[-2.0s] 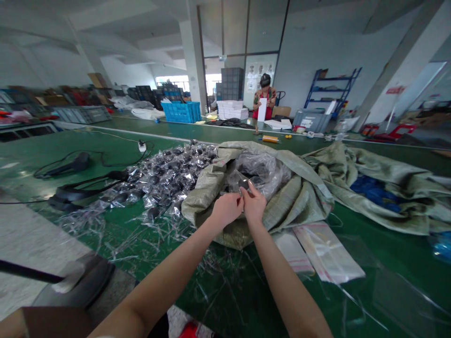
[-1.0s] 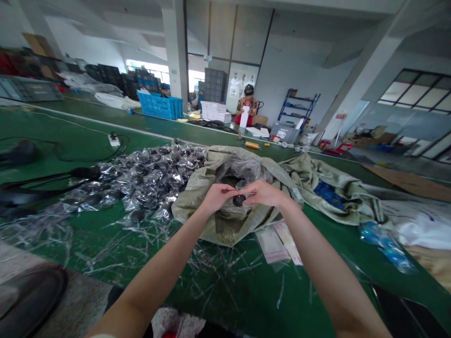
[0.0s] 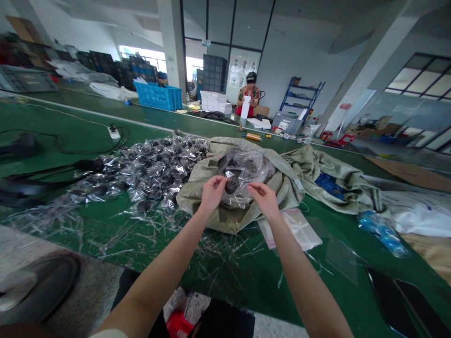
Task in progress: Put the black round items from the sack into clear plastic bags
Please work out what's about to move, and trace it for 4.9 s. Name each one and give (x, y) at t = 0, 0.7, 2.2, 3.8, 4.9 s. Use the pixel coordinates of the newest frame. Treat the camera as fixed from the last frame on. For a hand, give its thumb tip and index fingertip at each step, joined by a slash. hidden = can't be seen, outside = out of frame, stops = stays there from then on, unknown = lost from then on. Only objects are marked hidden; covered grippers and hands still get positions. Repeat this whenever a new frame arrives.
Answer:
black round item: (231, 186) (233, 196) (234, 216) (236, 210) (249, 197)
clear plastic bag: (237, 191) (236, 193) (236, 211) (236, 204) (251, 190)
left hand: (227, 180)/(228, 182) (230, 187)/(232, 188) (239, 202)/(241, 200) (215, 198)/(214, 195) (242, 187)/(241, 188)
right hand: (249, 187)/(248, 186) (245, 194)/(244, 196) (241, 205)/(238, 202) (250, 201)/(248, 199) (264, 181)/(260, 180)

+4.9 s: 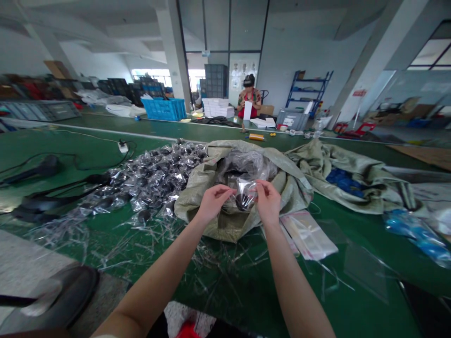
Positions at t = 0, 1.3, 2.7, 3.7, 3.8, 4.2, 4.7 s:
black round item: (242, 202) (238, 200) (238, 198) (242, 196) (242, 196) (241, 198) (238, 194)
clear plastic bag: (245, 194) (237, 200) (239, 198) (242, 195) (242, 195) (241, 196) (237, 192)
left hand: (234, 191)/(234, 192) (227, 190)/(228, 192) (229, 196)/(228, 200) (234, 195)/(231, 200) (235, 194)/(231, 200) (233, 195)/(232, 197) (229, 193)/(226, 196)
right hand: (258, 184)/(255, 182) (250, 190)/(248, 189) (253, 192)/(251, 194) (256, 189)/(253, 193) (256, 189)/(254, 193) (254, 190)/(251, 190) (250, 190)/(248, 192)

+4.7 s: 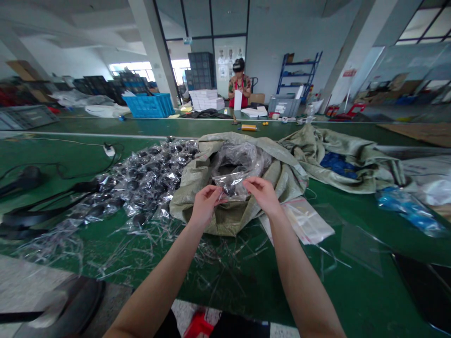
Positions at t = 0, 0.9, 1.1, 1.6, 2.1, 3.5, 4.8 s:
black round item: (232, 188) (231, 189) (231, 189) (222, 197) (182, 157) hidden hidden
clear plastic bag: (231, 186) (230, 187) (230, 189) (219, 193) (183, 157) hidden hidden
clear plastic bag: hidden hidden hidden hidden (274, 222) (276, 226) (225, 199)
left hand: (222, 189)/(221, 191) (224, 190)/(223, 193) (223, 191)/(222, 194) (215, 191)/(209, 190) (184, 157)/(180, 155) (212, 189)/(213, 185) (216, 194)/(212, 191)
right hand: (243, 183)/(243, 185) (240, 185)/(238, 184) (239, 186)/(238, 186) (231, 192)/(230, 192) (264, 228)/(267, 222) (272, 221)/(273, 223) (234, 190)/(241, 185)

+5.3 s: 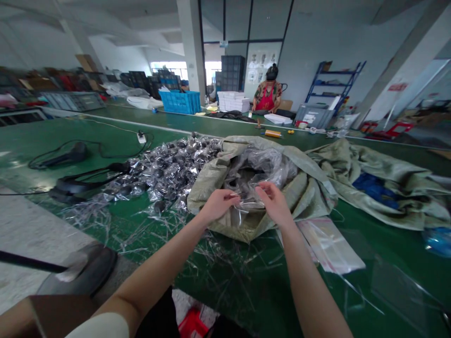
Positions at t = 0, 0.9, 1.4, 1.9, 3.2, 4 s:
clear plastic bag: (247, 200) (245, 203) (247, 208) (246, 195) (238, 189) (246, 196)
left hand: (241, 200)/(241, 204) (241, 203)/(237, 201) (251, 205)/(243, 208) (241, 202)/(239, 208) (231, 184)/(229, 189) (243, 183)/(241, 189)
right hand: (255, 190)/(258, 186) (252, 198)/(250, 200) (252, 197)/(252, 199) (255, 195)/(256, 200) (248, 192)/(252, 188) (252, 195)/(249, 185)

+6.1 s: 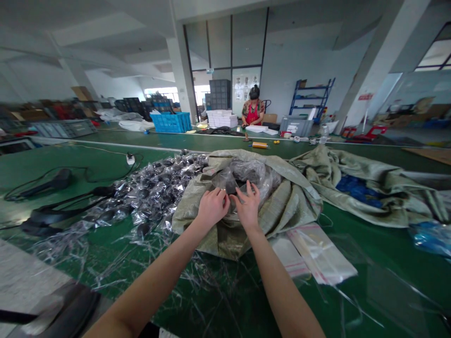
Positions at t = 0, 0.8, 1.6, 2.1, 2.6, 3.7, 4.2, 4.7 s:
black round item: (231, 189) (229, 193) (227, 196) (220, 199) (224, 205) (220, 220) (224, 221) (226, 221)
clear plastic bag: (229, 194) (229, 200) (230, 203) (223, 203) (225, 202) (220, 212) (224, 215) (226, 216)
left hand: (227, 196)/(225, 200) (224, 191)/(223, 191) (222, 189)/(223, 191) (216, 191)/(218, 192) (219, 197)/(220, 200) (211, 201)/(211, 205) (220, 207)/(224, 204) (224, 206)/(229, 206)
right hand: (233, 195)/(234, 189) (233, 200)/(233, 190) (238, 194)/(242, 193) (230, 197)/(231, 198) (231, 202)/(232, 204) (232, 203)/(233, 204) (226, 206)/(224, 204) (227, 208)/(221, 208)

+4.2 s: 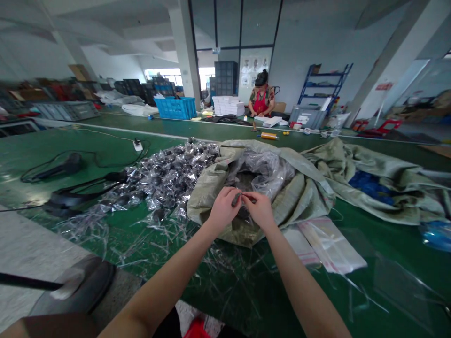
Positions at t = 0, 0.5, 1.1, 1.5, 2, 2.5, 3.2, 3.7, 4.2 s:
black round item: (242, 212) (245, 212) (249, 208) (254, 204) (252, 199) (246, 196) stops
clear plastic bag: (242, 207) (245, 207) (243, 203) (253, 193) (254, 190) (247, 191) (246, 193) stops
thin clear peel-off strip: (242, 194) (244, 196) (231, 187) hidden hidden hidden hidden hidden hidden
left hand: (239, 198)/(243, 195) (243, 197)/(247, 198) (215, 180)/(217, 182) (218, 193)/(218, 192) (241, 191)/(242, 193) (236, 184)/(236, 186) (236, 186)/(236, 186) (235, 188)/(233, 186) (240, 196)/(238, 198)
right hand: (244, 197)/(241, 196) (246, 200)/(240, 199) (248, 196)/(244, 195) (264, 186)/(262, 184) (269, 186)/(268, 182) (258, 187)/(258, 186) (261, 188)/(261, 187) stops

